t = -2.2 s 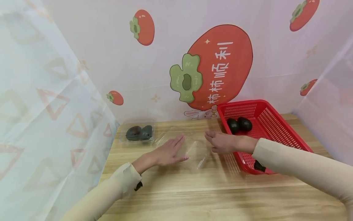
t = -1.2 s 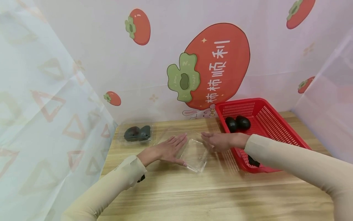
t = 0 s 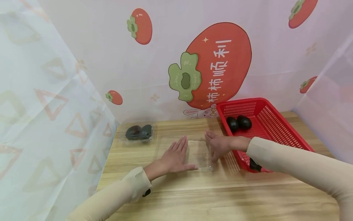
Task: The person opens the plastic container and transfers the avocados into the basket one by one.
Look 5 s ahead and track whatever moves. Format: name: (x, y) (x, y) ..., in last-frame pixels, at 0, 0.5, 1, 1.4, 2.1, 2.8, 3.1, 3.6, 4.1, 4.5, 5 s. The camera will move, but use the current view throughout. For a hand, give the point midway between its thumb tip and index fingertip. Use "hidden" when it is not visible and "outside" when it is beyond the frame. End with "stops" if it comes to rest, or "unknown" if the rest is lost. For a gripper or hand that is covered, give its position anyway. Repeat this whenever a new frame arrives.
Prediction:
empty clear plastic clamshell container: (192, 154) (190, 155) (184, 159) (174, 162) (161, 163) (148, 164) (141, 164) (136, 165) (135, 165) (131, 165) (131, 165)
right hand: (207, 149) (205, 150) (199, 154) (190, 156) (176, 158) (162, 159) (156, 159) (149, 158) (148, 155) (146, 151) (147, 137)

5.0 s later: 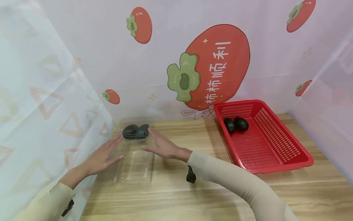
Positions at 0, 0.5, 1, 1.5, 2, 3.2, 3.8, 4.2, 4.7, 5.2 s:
clear plastic clamshell container with avocados: (136, 131) (136, 131) (136, 131) (135, 131) (135, 130) (148, 123) (161, 121) (168, 123) (178, 130) (185, 138)
left hand: (122, 147) (111, 126) (111, 124) (118, 126) (119, 128) (131, 122) (143, 121) (152, 125) (162, 135) (169, 144)
right hand: (145, 137) (151, 127) (152, 124) (149, 127) (147, 127) (161, 120) (175, 118) (182, 120) (193, 127) (201, 140)

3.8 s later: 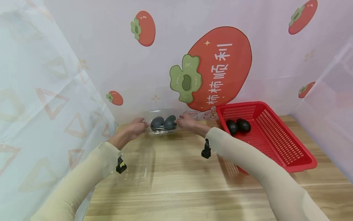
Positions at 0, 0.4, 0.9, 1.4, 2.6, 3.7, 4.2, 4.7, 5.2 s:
clear plastic clamshell container with avocados: (163, 123) (171, 125) (181, 132) (188, 140) (192, 145) stops
left hand: (146, 122) (155, 127) (165, 137) (172, 146) (176, 142) (197, 150) (205, 153) (210, 156) (210, 156)
right hand: (177, 119) (184, 121) (195, 128) (203, 142) (208, 145) (211, 156) stops

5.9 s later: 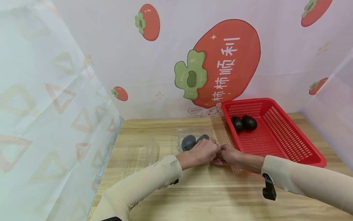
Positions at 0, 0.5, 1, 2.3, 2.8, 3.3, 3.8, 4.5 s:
left hand: (215, 152) (214, 153) (215, 153) (217, 152) (214, 149) (185, 139) (173, 144) (172, 158)
right hand: (216, 156) (215, 156) (213, 156) (212, 156) (217, 153) (212, 146) (195, 151) (182, 153)

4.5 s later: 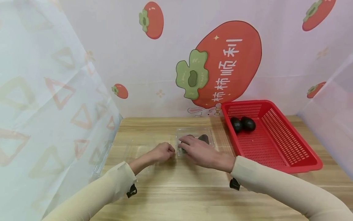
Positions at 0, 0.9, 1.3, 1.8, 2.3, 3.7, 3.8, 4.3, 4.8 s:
left hand: (171, 157) (177, 158) (177, 158) (177, 158) (177, 157) (171, 159) (170, 159) (173, 149) (179, 143)
right hand: (182, 152) (179, 155) (179, 156) (179, 155) (178, 155) (188, 147) (188, 146) (191, 139) (193, 132)

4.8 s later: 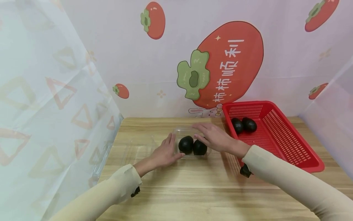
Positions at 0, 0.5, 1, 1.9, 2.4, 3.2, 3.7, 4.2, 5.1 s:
right hand: (193, 133) (195, 122) (197, 115) (199, 105) (202, 107) (203, 117) (204, 123) (204, 128) (202, 119)

